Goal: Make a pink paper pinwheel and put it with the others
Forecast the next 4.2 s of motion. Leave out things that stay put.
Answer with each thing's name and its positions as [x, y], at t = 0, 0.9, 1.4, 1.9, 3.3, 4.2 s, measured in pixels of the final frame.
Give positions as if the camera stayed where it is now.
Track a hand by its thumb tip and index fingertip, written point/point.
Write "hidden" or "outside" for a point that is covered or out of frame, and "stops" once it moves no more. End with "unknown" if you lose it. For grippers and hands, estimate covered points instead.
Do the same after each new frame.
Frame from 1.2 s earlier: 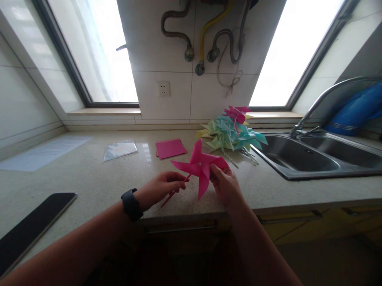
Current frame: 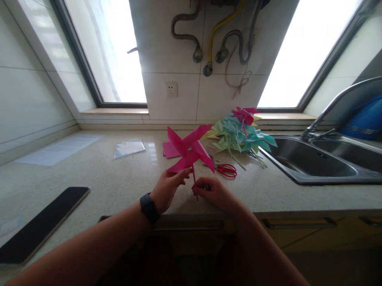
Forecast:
pink paper pinwheel: [190, 149] [204, 141] [201, 142] [204, 139] hidden [234, 115]
left hand: [190, 169]/[192, 169] [204, 187]/[193, 201] unknown
right hand: [192, 190]/[193, 193] [198, 180]/[199, 183] [198, 180]/[198, 184] [202, 176]/[201, 180] unknown

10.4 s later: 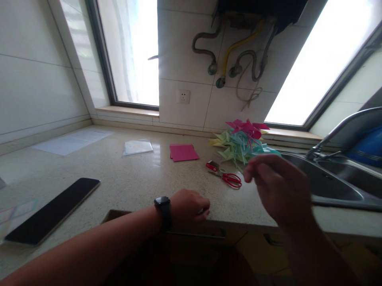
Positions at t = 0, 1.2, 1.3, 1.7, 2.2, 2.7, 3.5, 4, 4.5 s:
pink square paper sheet: [184, 152] [183, 151] [183, 152] [183, 154] [183, 151] [189, 145] [209, 192] [192, 196] [187, 193]
left hand: [207, 213]/[203, 213] [206, 214]/[203, 213] [206, 214]/[203, 213] [207, 214]/[203, 213] [206, 214]/[203, 214] [205, 191]/[202, 203] [190, 186]/[188, 188] [182, 231]/[195, 209] [178, 223]/[191, 203]
right hand: [262, 178]/[251, 173] [186, 164]/[187, 158] [186, 163]/[187, 158] [185, 163]/[186, 158] [188, 160]/[189, 156] [203, 147]/[202, 148] [225, 214]/[218, 209] [209, 220]/[202, 213] [204, 227]/[196, 216]

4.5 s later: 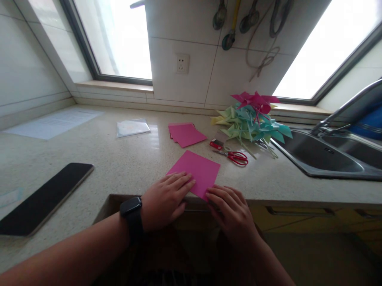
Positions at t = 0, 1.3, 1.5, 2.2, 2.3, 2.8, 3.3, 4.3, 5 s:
left hand: [185, 203]/[198, 183] [185, 207]/[203, 192] [185, 207]/[203, 193] [185, 206]/[203, 193] [185, 206]/[203, 193] [183, 206]/[203, 192] [182, 206]/[203, 192] [185, 207]/[200, 193] [186, 206]/[198, 193]
right hand: [212, 206]/[205, 195] [215, 210]/[211, 204] [220, 215]/[211, 204] [218, 217]/[210, 200] [218, 215]/[210, 199] [216, 210]/[208, 196] [214, 208]/[207, 193] [209, 204]/[204, 186] [215, 208]/[207, 194]

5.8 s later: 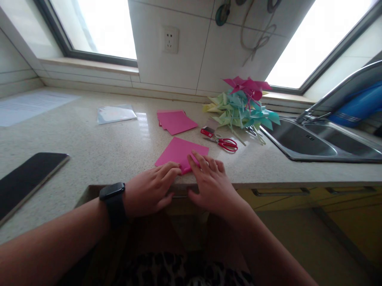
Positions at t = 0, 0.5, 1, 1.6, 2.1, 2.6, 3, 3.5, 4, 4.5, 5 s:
left hand: [173, 191]/[183, 175] [175, 189]/[184, 172] [174, 193]/[191, 175] [172, 193]/[193, 178] [172, 193]/[192, 179] [173, 193]/[193, 179] [173, 194]/[193, 179] [174, 194]/[193, 178] [172, 195]/[191, 179] [174, 194]/[191, 179] [175, 193]/[188, 173]
right hand: [191, 188]/[189, 156] [199, 191]/[194, 172] [203, 192]/[197, 173] [207, 193]/[197, 182] [206, 194]/[197, 180] [205, 192]/[196, 180] [204, 192]/[195, 179] [201, 190]/[194, 176] [200, 188]/[193, 174] [199, 186]/[192, 171] [198, 188]/[191, 170]

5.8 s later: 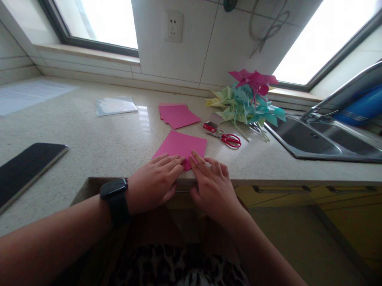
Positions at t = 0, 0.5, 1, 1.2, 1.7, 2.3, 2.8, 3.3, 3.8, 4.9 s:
right hand: [197, 185]/[190, 159] [193, 184]/[189, 156] [201, 188]/[195, 166] [207, 189]/[198, 173] [204, 185]/[196, 171] [201, 182]/[193, 165] [202, 186]/[194, 174] [203, 188]/[195, 175] [202, 185]/[193, 169] [204, 186]/[193, 171]

